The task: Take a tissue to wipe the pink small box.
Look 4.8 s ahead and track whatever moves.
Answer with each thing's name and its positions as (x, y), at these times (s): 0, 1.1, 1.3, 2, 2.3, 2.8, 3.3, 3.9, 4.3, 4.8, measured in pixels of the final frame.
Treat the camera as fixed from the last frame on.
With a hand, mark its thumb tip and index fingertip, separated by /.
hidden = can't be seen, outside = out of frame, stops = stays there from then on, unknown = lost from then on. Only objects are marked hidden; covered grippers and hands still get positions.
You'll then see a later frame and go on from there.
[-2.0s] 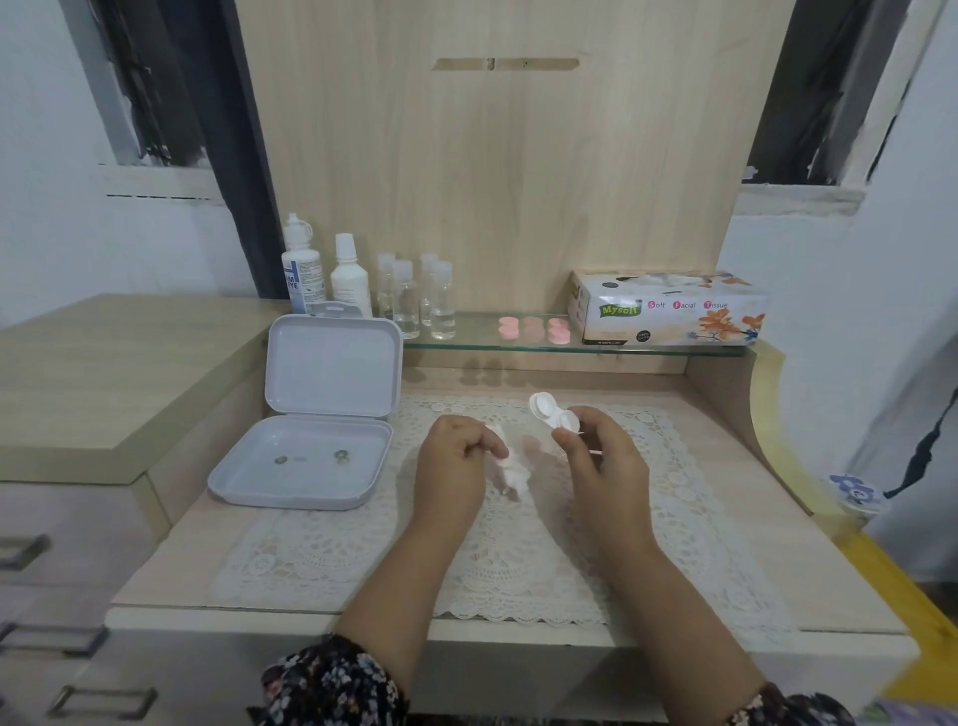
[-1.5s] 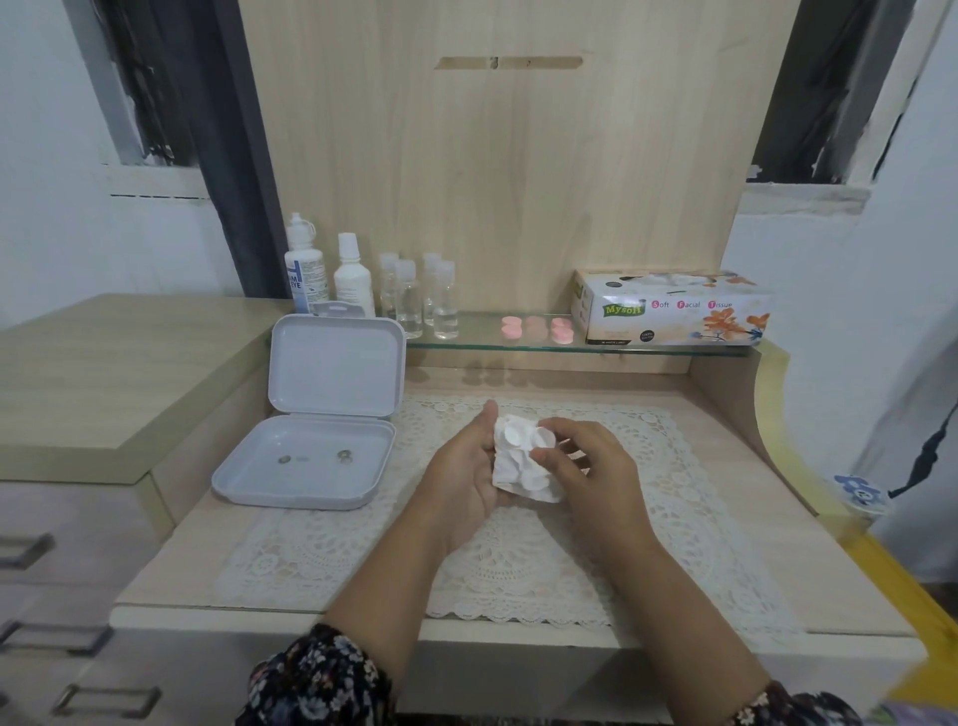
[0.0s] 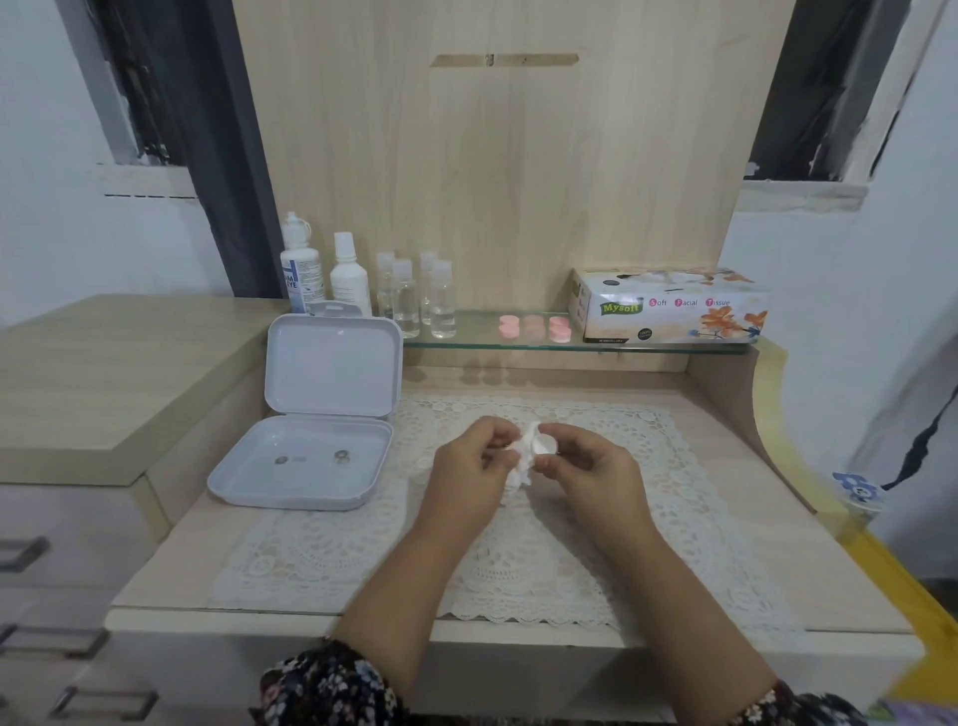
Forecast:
white contact lens case: (539, 445) (518, 461) (524, 453) (543, 435) (550, 434) (537, 477) (527, 479) (520, 453) (526, 454) (527, 442)
white tissue: (521, 457) (512, 451) (515, 457) (533, 476) (534, 473) (533, 438) (516, 451) (514, 434) (524, 433) (500, 418)
left hand: (511, 452)/(526, 440) (503, 442)/(512, 431) (510, 443)/(513, 433) (527, 449)/(524, 449) (517, 448)/(512, 455) (512, 451)/(534, 428) (505, 451)/(515, 444) (507, 442)/(517, 434) (517, 443)/(518, 439) (493, 423)/(495, 417)
right hand: (536, 459)/(534, 429) (510, 482)/(518, 465) (524, 458)/(525, 448) (530, 451)/(522, 443) (539, 449)/(528, 449) (536, 478)/(557, 491) (520, 469)/(520, 489) (527, 450)/(508, 450) (529, 449)/(516, 440) (544, 441)/(534, 424)

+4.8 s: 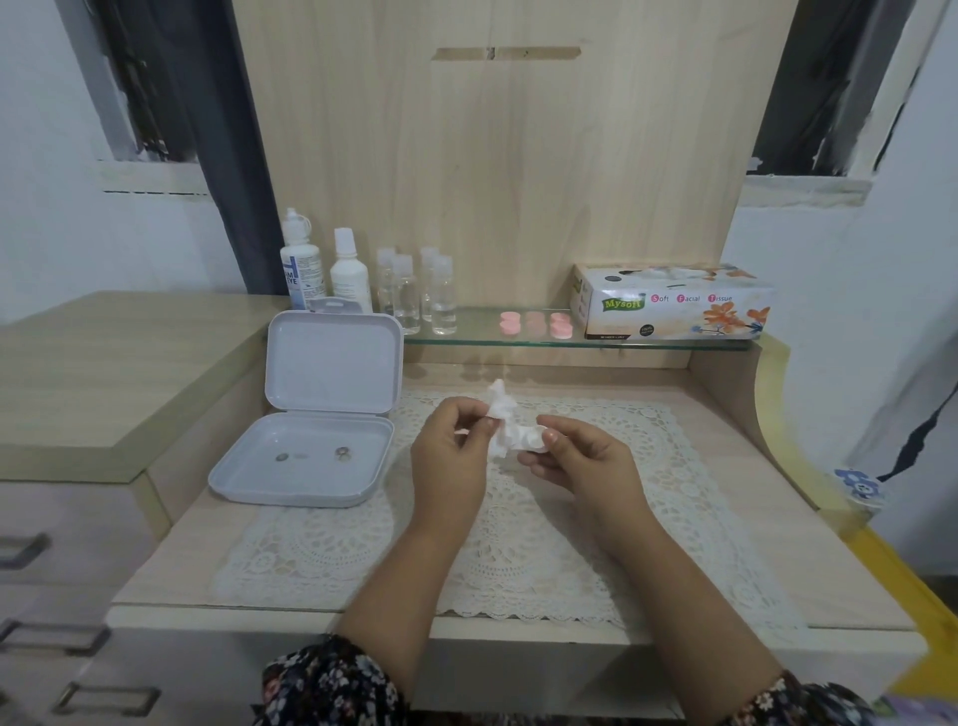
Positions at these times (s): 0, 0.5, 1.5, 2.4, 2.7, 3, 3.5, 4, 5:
white contact lens case: (528, 439) (526, 449) (530, 444) (525, 466) stops
white tissue: (501, 415) (510, 444) (500, 438) (472, 437) (441, 436) (320, 470) outside outside hidden
left hand: (495, 419)/(496, 413) (513, 447)/(515, 435) (508, 437)/(509, 441) (466, 441)/(464, 428) (428, 446)/(426, 434) (310, 479)/(289, 471) outside outside outside
right hand: (546, 438)/(536, 421) (531, 448)/(519, 430) (544, 443)/(535, 427) (563, 447)/(549, 442) (549, 422)/(538, 422) (368, 441)/(352, 449) outside outside outside

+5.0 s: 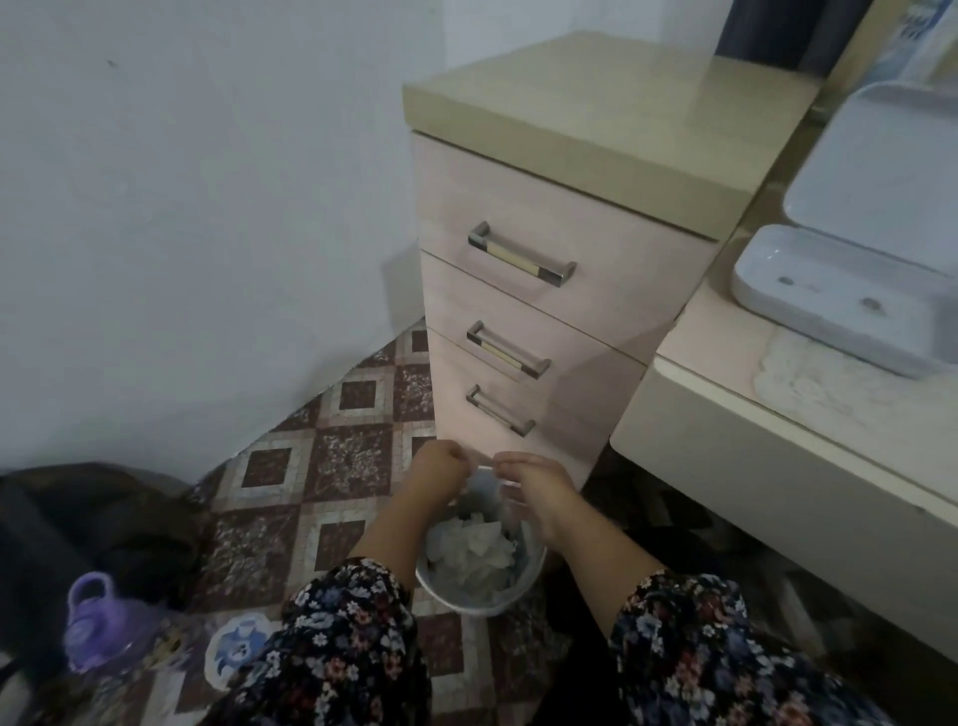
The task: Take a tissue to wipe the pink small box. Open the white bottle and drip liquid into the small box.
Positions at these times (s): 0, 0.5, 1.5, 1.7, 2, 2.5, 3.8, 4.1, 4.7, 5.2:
left hand: (459, 467)/(475, 471) (568, 350)/(582, 391) outside outside outside outside outside outside outside outside
right hand: (504, 467)/(488, 462) (609, 351)/(594, 374) outside outside outside outside outside outside outside outside

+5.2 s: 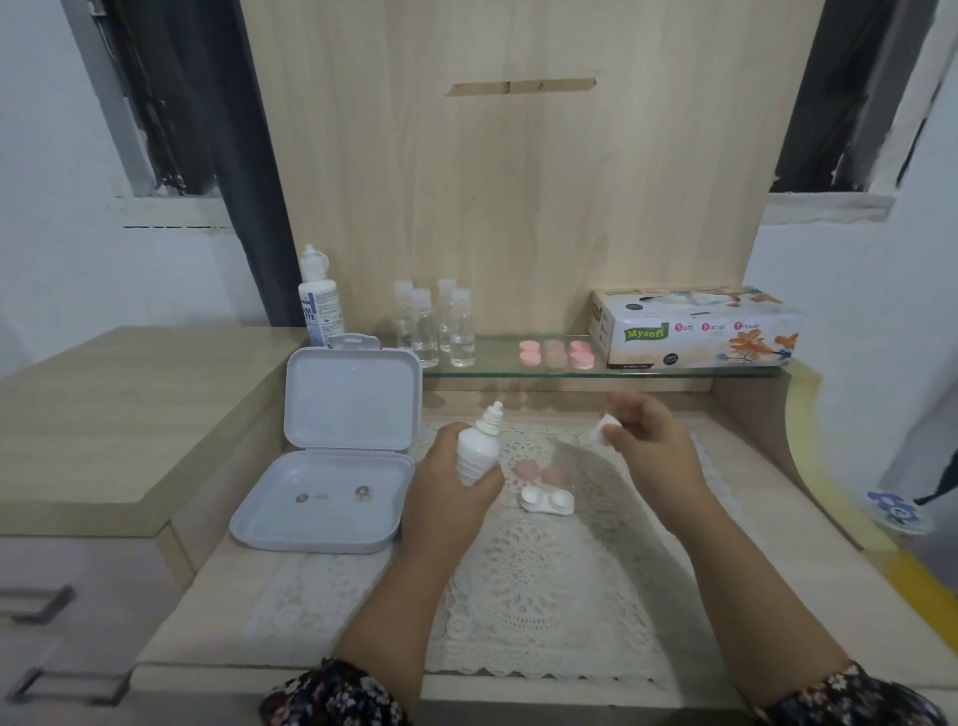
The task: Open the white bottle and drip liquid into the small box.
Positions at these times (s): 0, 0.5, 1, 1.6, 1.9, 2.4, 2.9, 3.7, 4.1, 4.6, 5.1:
white contact lens case: (546, 500) (546, 500) (557, 469) (553, 469) (551, 472) stops
white bottle cap: (605, 431) (589, 478) hidden hidden hidden hidden hidden hidden hidden hidden hidden
left hand: (498, 468)/(484, 438) (509, 462)/(487, 425) (507, 472)/(497, 424) (458, 469)/(480, 420) (448, 475)/(477, 424) stops
right hand: (605, 425)/(603, 398) (586, 461)/(584, 446) (563, 479)/(564, 473) (561, 474)/(557, 465) (560, 475)/(554, 467) stops

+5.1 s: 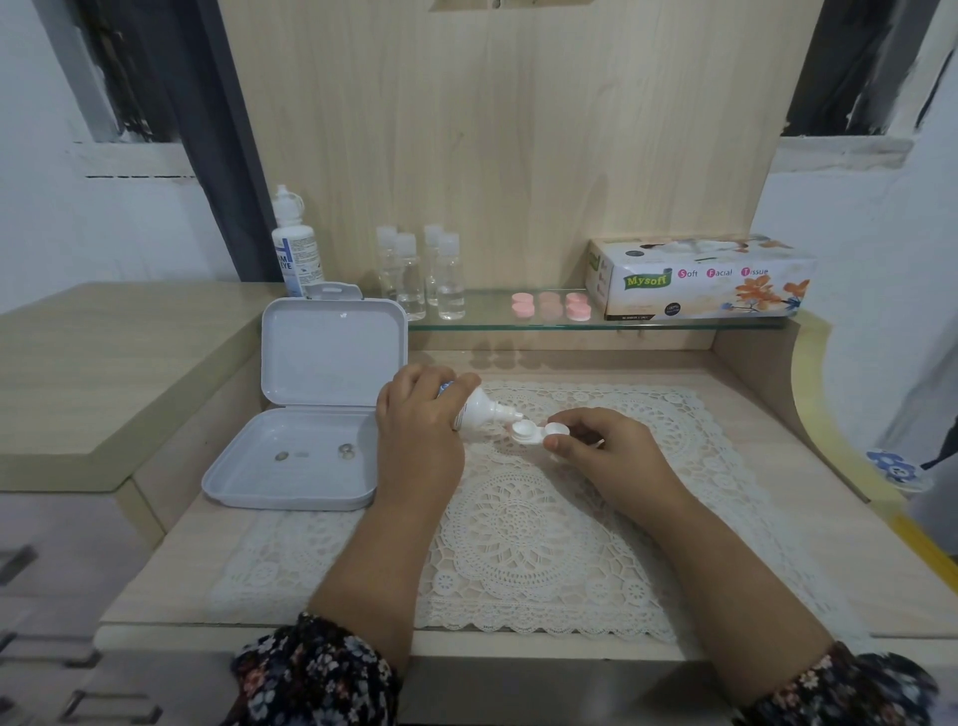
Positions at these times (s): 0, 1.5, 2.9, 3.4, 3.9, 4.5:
small white dropper bottle: (470, 406) (469, 407) (491, 414) stops
left hand: (434, 436)/(468, 384) (439, 439)/(469, 386) (457, 431)/(490, 388) stops
right hand: (550, 434)/(544, 426) (549, 434)/(544, 424) (537, 449)/(532, 428) stops

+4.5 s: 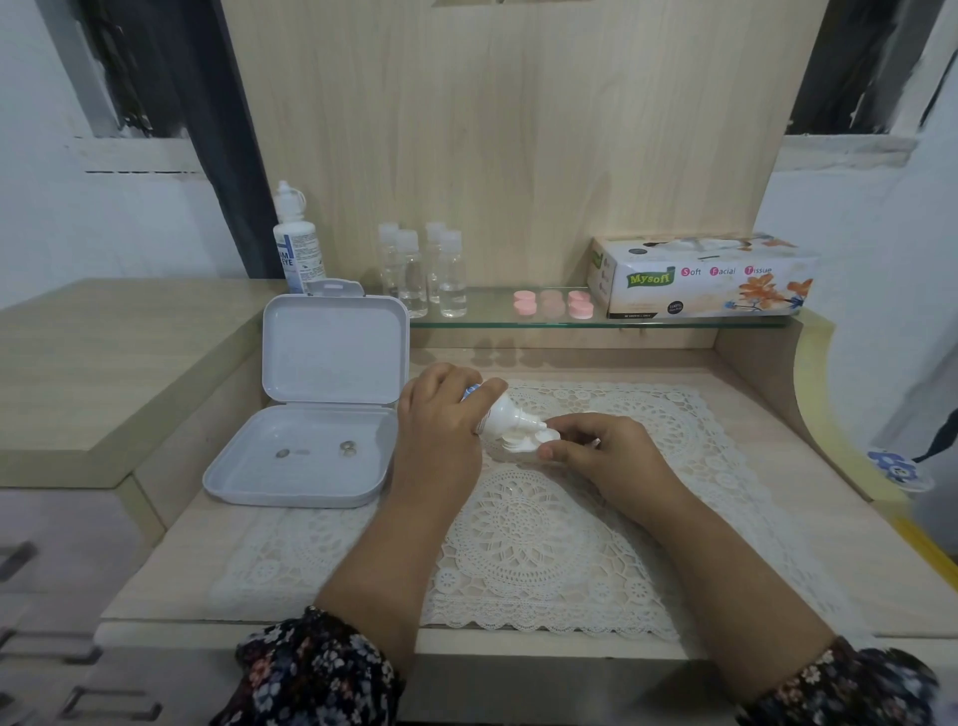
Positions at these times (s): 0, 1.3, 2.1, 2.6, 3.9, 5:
white contact lens case: (530, 439) (530, 439) (530, 438) (532, 437) (538, 465) (538, 465)
left hand: (454, 432)/(493, 387) (458, 431)/(496, 388) (455, 429)/(491, 387) (462, 429)/(490, 385) (487, 426)/(477, 380) (509, 439)/(503, 387)
right hand: (539, 448)/(533, 427) (538, 449)/(535, 426) (539, 449)/(535, 426) (539, 447)/(536, 426) (588, 417)/(577, 394) (561, 406)/(560, 397)

